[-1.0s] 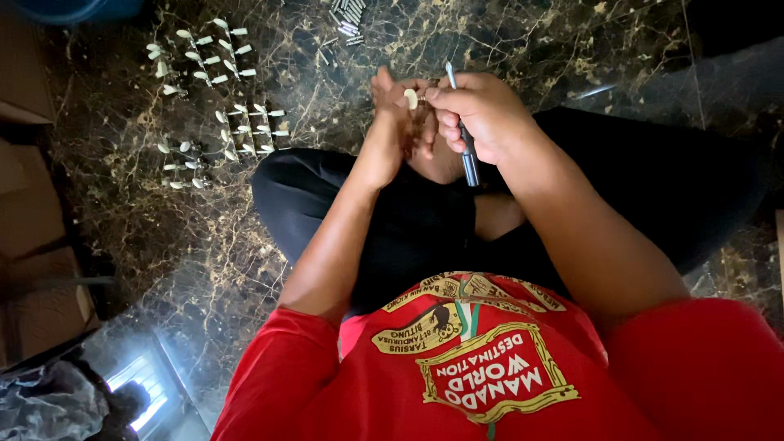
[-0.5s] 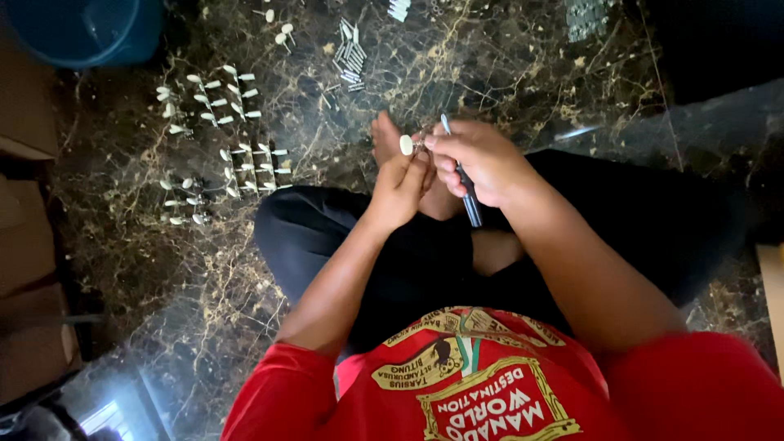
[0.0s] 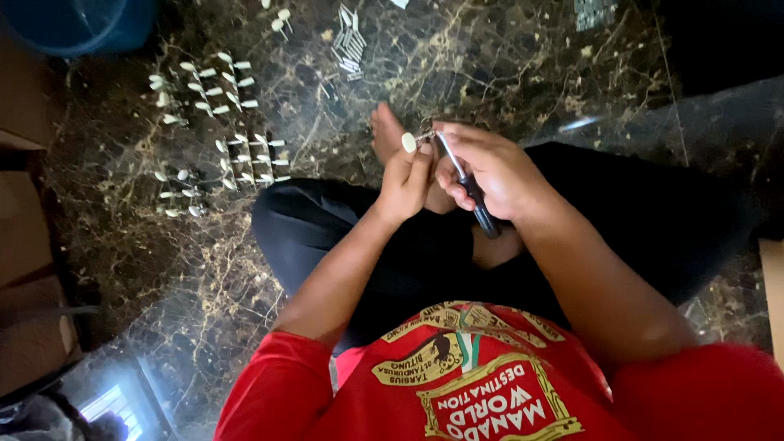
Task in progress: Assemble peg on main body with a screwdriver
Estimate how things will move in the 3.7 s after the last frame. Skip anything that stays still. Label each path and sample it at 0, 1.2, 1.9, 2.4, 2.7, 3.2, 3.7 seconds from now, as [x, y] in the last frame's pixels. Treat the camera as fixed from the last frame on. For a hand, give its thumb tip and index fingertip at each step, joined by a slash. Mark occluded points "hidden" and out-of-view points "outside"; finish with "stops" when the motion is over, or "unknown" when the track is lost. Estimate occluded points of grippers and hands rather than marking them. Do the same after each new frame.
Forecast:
black-handled screwdriver: [468, 184] [468, 186] [456, 180] [471, 186] [475, 196] [468, 203] [470, 201]
metal tuning peg assembly with cream knob: [415, 142] [422, 152] [409, 145] [413, 149] [419, 159] [419, 170] [419, 161]
left hand: [419, 145]/[435, 175] [429, 156]/[431, 145] [421, 152]/[423, 173] [425, 158]/[422, 186] [423, 161]/[429, 168] [428, 174]/[422, 160] [424, 166]/[430, 158]
right hand: [450, 139]/[433, 126] [438, 147]/[417, 131] [432, 130]/[405, 129] [439, 148]/[417, 142] [442, 153]/[415, 138] [429, 161]/[406, 149] [435, 159]/[415, 139]

